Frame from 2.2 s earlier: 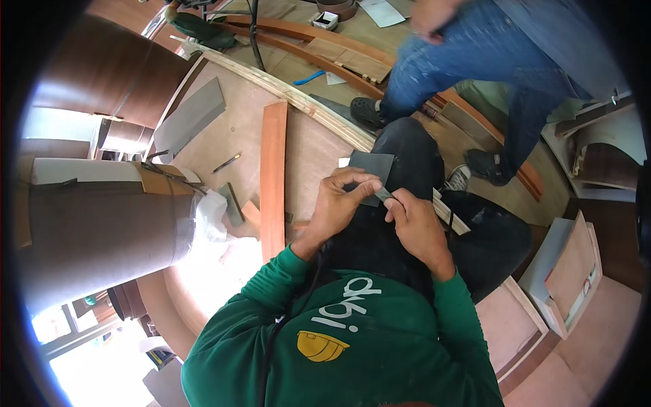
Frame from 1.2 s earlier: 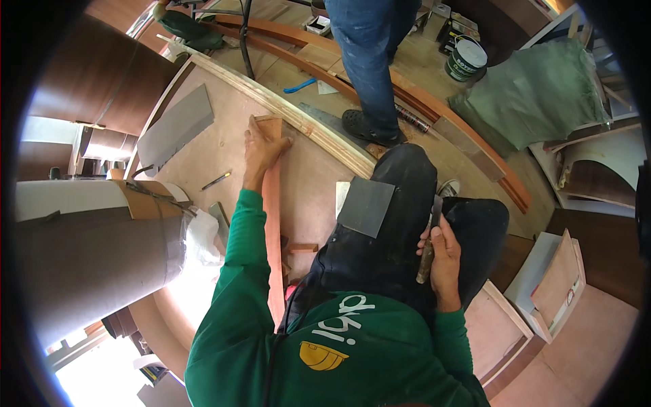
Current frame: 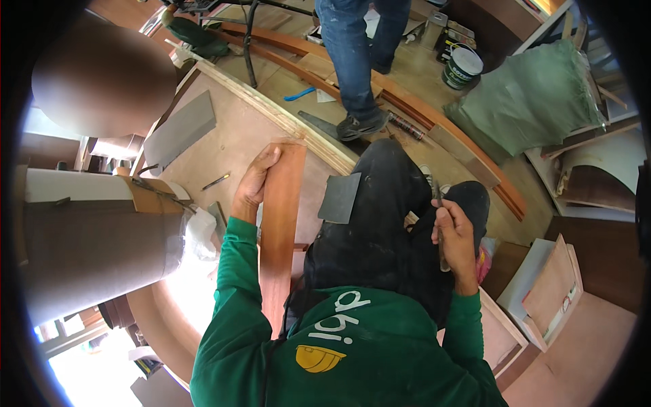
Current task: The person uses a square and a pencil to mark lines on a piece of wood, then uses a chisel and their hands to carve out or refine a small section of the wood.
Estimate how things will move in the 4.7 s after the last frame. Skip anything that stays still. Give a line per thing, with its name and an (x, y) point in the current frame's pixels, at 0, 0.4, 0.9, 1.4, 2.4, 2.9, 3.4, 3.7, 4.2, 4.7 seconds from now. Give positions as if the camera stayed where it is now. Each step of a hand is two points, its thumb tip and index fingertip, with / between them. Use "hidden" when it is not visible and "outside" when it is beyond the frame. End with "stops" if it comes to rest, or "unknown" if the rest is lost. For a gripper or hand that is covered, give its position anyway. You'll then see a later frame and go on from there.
wood-handled chisel: (440, 222) (389, 174) (420, 186) (401, 191) (400, 202) (402, 203) (416, 206) (412, 207) (392, 190) (371, 176)
reddish-brown wooden plank: (279, 230) (283, 228) (260, 213) (287, 233) (282, 250) (283, 259) (304, 254) (312, 252) (304, 240) (301, 242)
left hand: (278, 147)/(295, 142) (284, 147)/(301, 142) (256, 145)/(282, 146) (282, 173)/(320, 163) (300, 213)/(300, 183) (306, 202)/(293, 190) (331, 179)/(328, 162) (338, 178)/(336, 163) (321, 171)/(318, 158) (327, 181)/(319, 159)
right hand: (439, 209)/(431, 204) (385, 174)/(386, 153) (414, 190)/(416, 176) (393, 194)/(397, 182) (391, 202)/(394, 193) (393, 196)/(396, 189) (403, 196)/(404, 193) (399, 201)/(400, 198) (374, 182)/(376, 181) (347, 162)/(350, 165)

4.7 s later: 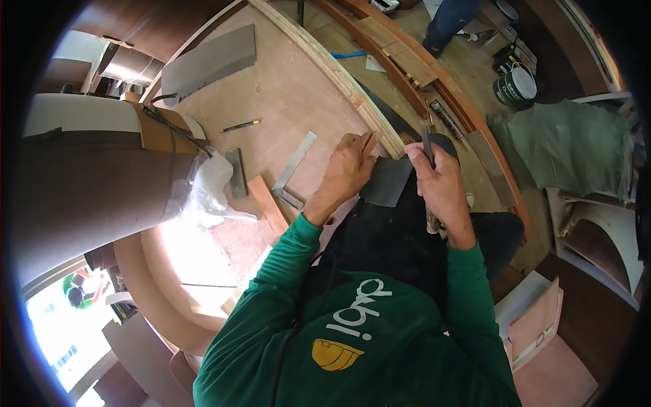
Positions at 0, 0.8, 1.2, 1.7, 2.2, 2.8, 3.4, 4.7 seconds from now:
wood-handled chisel: (430, 171) (371, 190) (383, 154) (394, 151) (386, 147) (405, 149) (388, 178) (413, 164)
reddish-brown wooden plank: (334, 217) (334, 216) (351, 185) (354, 191) (352, 184) (350, 178) (334, 181) (337, 192)
metal try square: (292, 169) (292, 169) (292, 169) (292, 169) (292, 161) (377, 135) (365, 120) (392, 153)
left hand: (376, 159)/(373, 132) (364, 184)/(363, 156) (383, 145)/(371, 130) (346, 162)/(328, 144) (294, 163)/(286, 160) (372, 132)/(365, 133) (366, 109)/(367, 118) (368, 141)/(373, 131)
right hand: (412, 150)/(410, 152) (363, 191)/(371, 163) (373, 157)/(380, 133) (386, 154)/(392, 148) (378, 150)/(381, 142) (386, 143)/(397, 134) (374, 124)/(383, 126) (402, 124)/(399, 137)

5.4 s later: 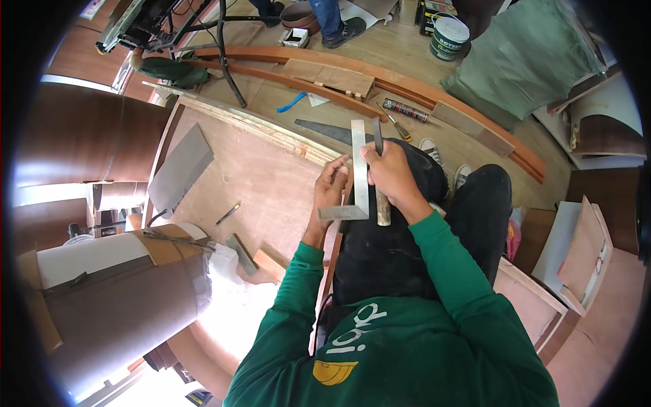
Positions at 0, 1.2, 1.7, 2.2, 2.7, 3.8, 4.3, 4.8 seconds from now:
wood-handled chisel: (380, 173) (382, 142) (276, 203) stops
reddish-brown wooden plank: (337, 244) (340, 240) (355, 233) (358, 202) (339, 230) (347, 241) (340, 244) (340, 244)
metal try square: (360, 178) (355, 171) (374, 161) (368, 168) (353, 164) (358, 166) (356, 162) (356, 158)
black and yellow pencil: (229, 213) (229, 213) (229, 213) (230, 201) (398, 81) (396, 125) (382, 119) (376, 118)
left hand: (341, 165)/(348, 154) (360, 159)/(365, 146) (373, 167)/(378, 150) (368, 172)/(374, 151) (357, 164)/(353, 146) (348, 172)/(343, 175) (353, 164)/(344, 158) (358, 163)/(340, 144)
right hand: (363, 148)/(365, 161) (369, 150)/(366, 135) (273, 218)/(272, 214) (237, 199)/(236, 194) (426, 99)/(415, 89) (373, 125)/(373, 125) (361, 125)/(360, 124) (358, 125)/(358, 125)

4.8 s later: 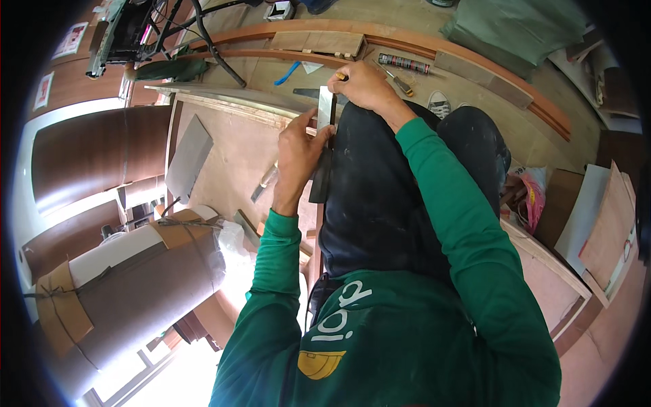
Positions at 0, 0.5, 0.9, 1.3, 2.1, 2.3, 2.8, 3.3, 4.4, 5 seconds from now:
black and yellow pencil: (343, 77) (339, 76) (337, 75) (339, 74) (374, 73) (404, 82) (380, 93) (359, 95) stops
left hand: (335, 127)/(315, 111) (329, 127)/(318, 112) (328, 126)/(318, 110) (329, 126)/(319, 111) (336, 124)/(326, 109) stops
right hand: (330, 88)/(333, 87) (326, 85)/(328, 86) (326, 84)/(329, 83) (327, 84)/(331, 84) (382, 48)/(378, 58) (406, 48)/(398, 65) (361, 92)/(362, 87) (345, 94)/(348, 88) stops

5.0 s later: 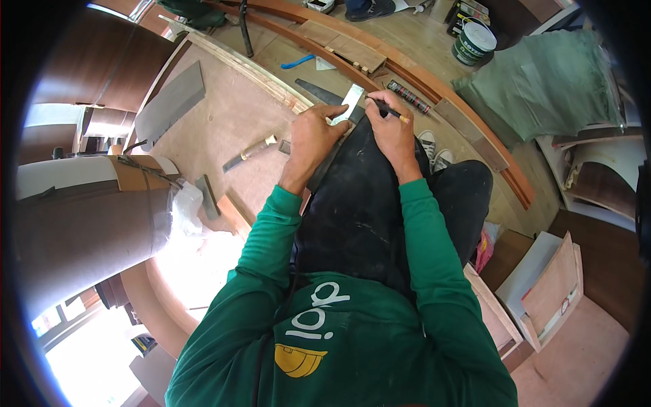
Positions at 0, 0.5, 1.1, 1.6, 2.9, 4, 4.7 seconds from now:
metal try square: (341, 117) (341, 117) (308, 121) (296, 120) (332, 109) (333, 119) (334, 120)
black and yellow pencil: (388, 110) (400, 108) (398, 111) (308, 173) (415, 127) (319, 152) (311, 165)
left hand: (348, 124)/(342, 107) (348, 127)/(343, 109) (310, 105)/(308, 100) (291, 97)/(289, 92) (344, 85)/(341, 90) (341, 96)/(333, 101) (341, 98)/(333, 102)
right hand: (368, 102)/(371, 98) (379, 99)/(377, 95) (376, 114)/(377, 112) (309, 183)/(318, 175) (401, 128)/(395, 133) (330, 158)/(342, 139) (319, 174)/(336, 157)

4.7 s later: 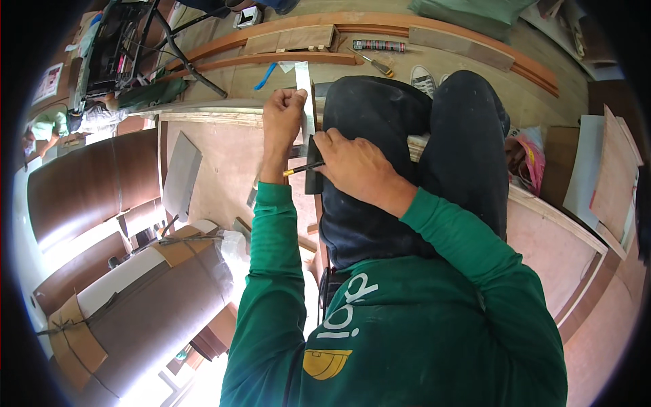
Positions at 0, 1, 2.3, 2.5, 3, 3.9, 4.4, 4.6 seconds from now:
black and yellow pencil: (305, 167) (311, 175) (317, 160) (318, 159) (317, 159) (387, 65) (360, 69) (344, 71)
left hand: (302, 90)/(300, 97) (307, 91)/(304, 95) (315, 85)/(308, 90) (315, 85)/(310, 90) (317, 85)/(312, 90) (314, 87)/(308, 92) stops
right hand: (317, 171)/(324, 147) (326, 182)/(324, 147) (328, 172)/(324, 138) (328, 172)/(324, 137) (328, 172)/(324, 138) (362, 58)/(359, 75) (340, 72)/(341, 71) (329, 77)/(330, 70)

